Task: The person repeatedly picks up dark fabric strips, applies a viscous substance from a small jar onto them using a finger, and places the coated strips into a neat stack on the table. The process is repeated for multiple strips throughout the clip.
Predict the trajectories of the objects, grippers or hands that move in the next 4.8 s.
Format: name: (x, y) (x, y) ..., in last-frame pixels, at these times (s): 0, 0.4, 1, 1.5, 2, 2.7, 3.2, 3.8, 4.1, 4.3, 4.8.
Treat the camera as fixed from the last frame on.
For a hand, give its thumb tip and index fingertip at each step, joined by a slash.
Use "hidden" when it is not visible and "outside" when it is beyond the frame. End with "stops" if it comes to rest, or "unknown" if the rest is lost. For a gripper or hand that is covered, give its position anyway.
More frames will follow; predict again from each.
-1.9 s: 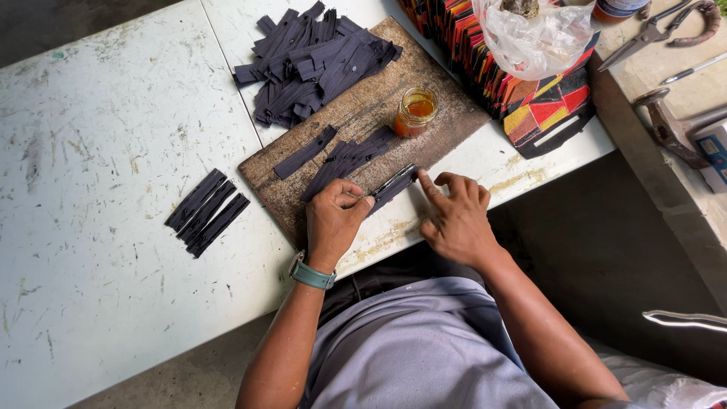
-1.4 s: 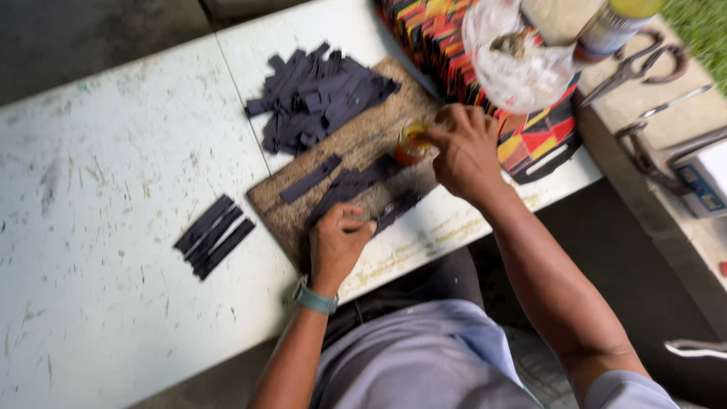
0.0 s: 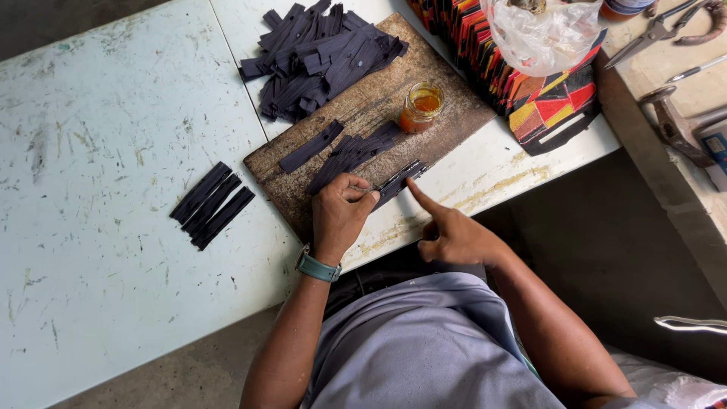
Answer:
dark fabric zipper strip: (395, 184) (396, 187) (396, 187) (398, 188) (397, 188) (396, 187) (395, 189) (393, 190) (374, 183) (319, 203) (250, 243)
left hand: (375, 193)/(366, 187) (374, 194)/(365, 188) (372, 195)/(363, 190) (373, 196)/(364, 190) (374, 196)/(363, 189) (372, 195)/(361, 191) (372, 195)/(361, 188) (371, 196)/(360, 189) (351, 194)/(339, 184) (291, 211)/(274, 198) (215, 257)/(193, 250)
right hand: (425, 250)/(409, 179) (409, 266)/(390, 201) (388, 251)/(386, 204) (432, 162)/(435, 140) (444, 129)/(437, 111) (399, 272)/(395, 198) (397, 259)/(373, 214) (405, 225)/(410, 183) (405, 233)/(404, 193) (388, 250)/(392, 192) (292, 268)/(289, 217)

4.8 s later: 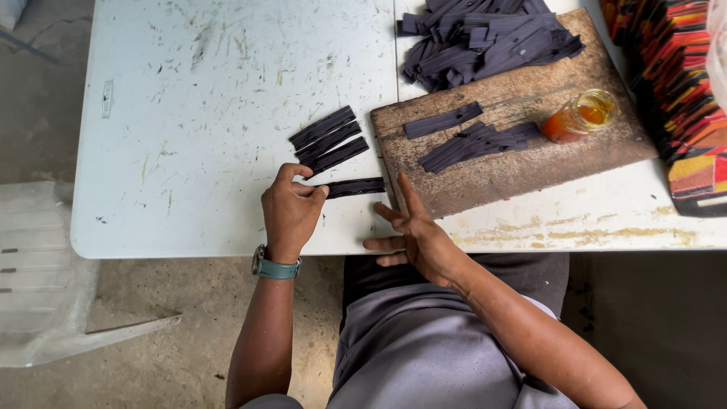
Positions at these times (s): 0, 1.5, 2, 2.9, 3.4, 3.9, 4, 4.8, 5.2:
dark fabric zipper strip: (443, 120) (444, 126) (454, 175) (531, 182) (529, 181) (532, 184) stops
left hand: (325, 188)/(310, 174) (435, 135)/(433, 126) (457, 167)/(459, 159) (526, 186)/(522, 180) (527, 187)/(522, 179) (508, 185)/(504, 178) (506, 185)/(501, 177) (504, 190)/(500, 179) (500, 190)/(512, 183)
right hand: (399, 224)/(405, 176) (623, 122)/(583, 113) (668, 147)/(626, 118) (575, 252)/(572, 182) (561, 249)/(570, 177) (532, 256)/(537, 195) (527, 252)/(527, 201) (632, 163)/(623, 122) (642, 129)/(598, 117)

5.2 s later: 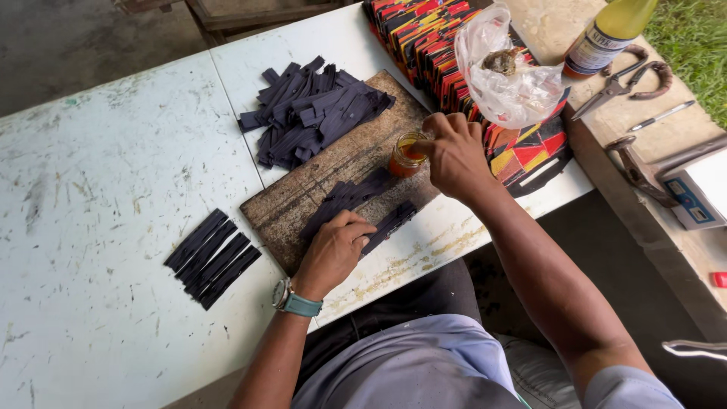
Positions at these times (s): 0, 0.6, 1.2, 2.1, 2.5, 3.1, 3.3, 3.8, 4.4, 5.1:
dark fabric zipper strip: (387, 227) (384, 225) (384, 229) (381, 230) (383, 229) (382, 229) (384, 229) (387, 229) (404, 183) (389, 221)
left hand: (365, 239)/(373, 228) (361, 252)/(372, 237) (359, 247)/(368, 239) (359, 249)/(367, 240) (359, 248)/(368, 238) (360, 248)/(367, 238) (361, 247)/(367, 236) (391, 216)/(396, 214) (386, 191)/(384, 184) (370, 229)/(356, 218)
right hand: (443, 154)/(412, 153) (414, 286)/(399, 226) (387, 290)/(378, 246) (401, 262)/(392, 227) (424, 238)/(420, 213) (381, 293)/(364, 261) (380, 299)/(364, 269) (449, 250)/(449, 228) (469, 226)/(501, 180) (447, 153)/(412, 147)

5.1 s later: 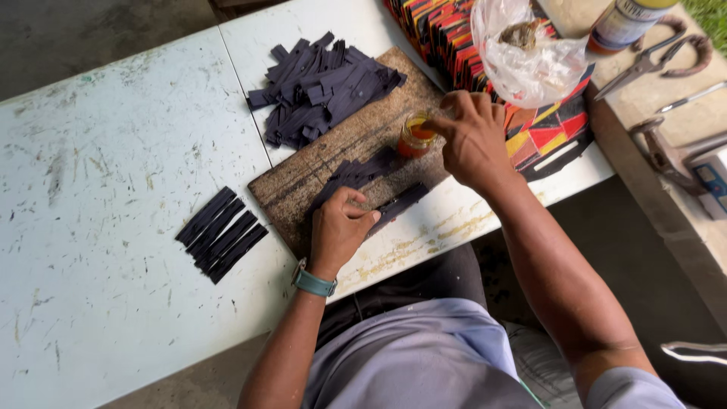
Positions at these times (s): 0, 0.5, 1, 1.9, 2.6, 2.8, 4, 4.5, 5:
right hand: (459, 136)/(423, 130) (473, 150)/(437, 138) (440, 250)/(424, 196) (455, 170)/(432, 144) (469, 179)/(441, 152) (438, 246)/(422, 191) (442, 152)/(436, 134) (423, 201)/(421, 158) (391, 269)/(381, 229)

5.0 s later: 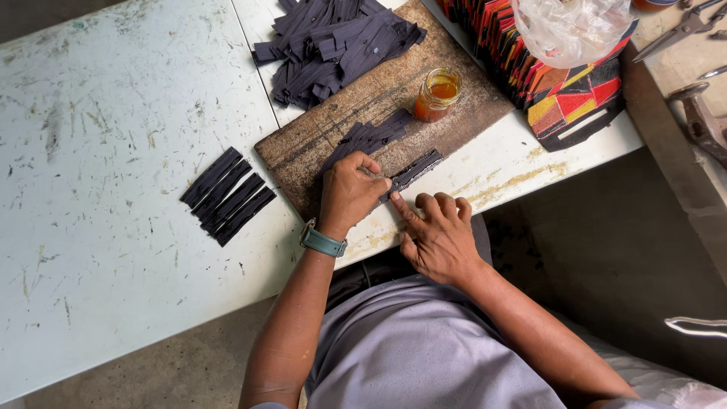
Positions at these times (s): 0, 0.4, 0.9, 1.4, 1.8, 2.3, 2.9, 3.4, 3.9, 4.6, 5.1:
dark fabric zipper strip: (411, 174) (412, 173) (410, 174) (409, 173) (409, 174) (307, 205) (251, 239) (248, 228) (258, 230) stops
left hand: (389, 181)/(376, 174) (388, 181)/(375, 172) (387, 181)/(376, 172) (388, 180)/(375, 171) (388, 181)/(376, 171) (279, 214)/(258, 202) (224, 251)/(204, 244) (221, 244)/(208, 242) (216, 206)/(211, 202) (222, 233)/(209, 224) (214, 249)/(207, 242)
right hand: (407, 235)/(399, 193) (396, 236)/(390, 199) (396, 234)/(389, 197) (396, 234)/(391, 198) (437, 194)/(437, 162) (398, 244)/(396, 185) (290, 253)/(288, 202) (284, 238)/(282, 192) (415, 191)/(420, 149) (473, 188)/(493, 146) (317, 215)/(299, 167)

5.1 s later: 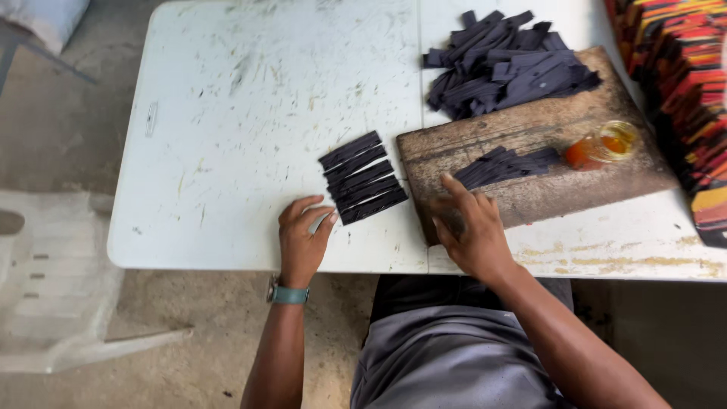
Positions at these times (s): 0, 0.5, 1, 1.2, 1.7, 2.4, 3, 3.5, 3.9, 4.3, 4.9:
dark fabric zipper strip: (374, 206) (368, 211) (368, 211) (362, 212) stops
dark fabric zipper strip: hidden hidden hidden hidden hidden hidden hidden (488, 170) (492, 168) (477, 172) (460, 173)
left hand: (336, 216)/(333, 209) (345, 220)/(344, 213) (342, 222)/(342, 215) (333, 224)/(333, 215) (323, 220)/(324, 212) (319, 173)/(313, 151) (356, 198)/(339, 194) (476, 185)/(467, 165) (475, 181)/(470, 172) (461, 177)/(453, 175) (447, 190)/(452, 180)
right hand: (440, 221)/(450, 173) (390, 198)/(376, 139) (387, 199)/(369, 144) (385, 197)/(373, 141) (410, 169)/(378, 124) (409, 160)/(384, 111) (476, 214)/(503, 161) (623, 237)/(718, 193) (628, 229)/(714, 181) (616, 232)/(675, 179) (539, 263)/(556, 215)

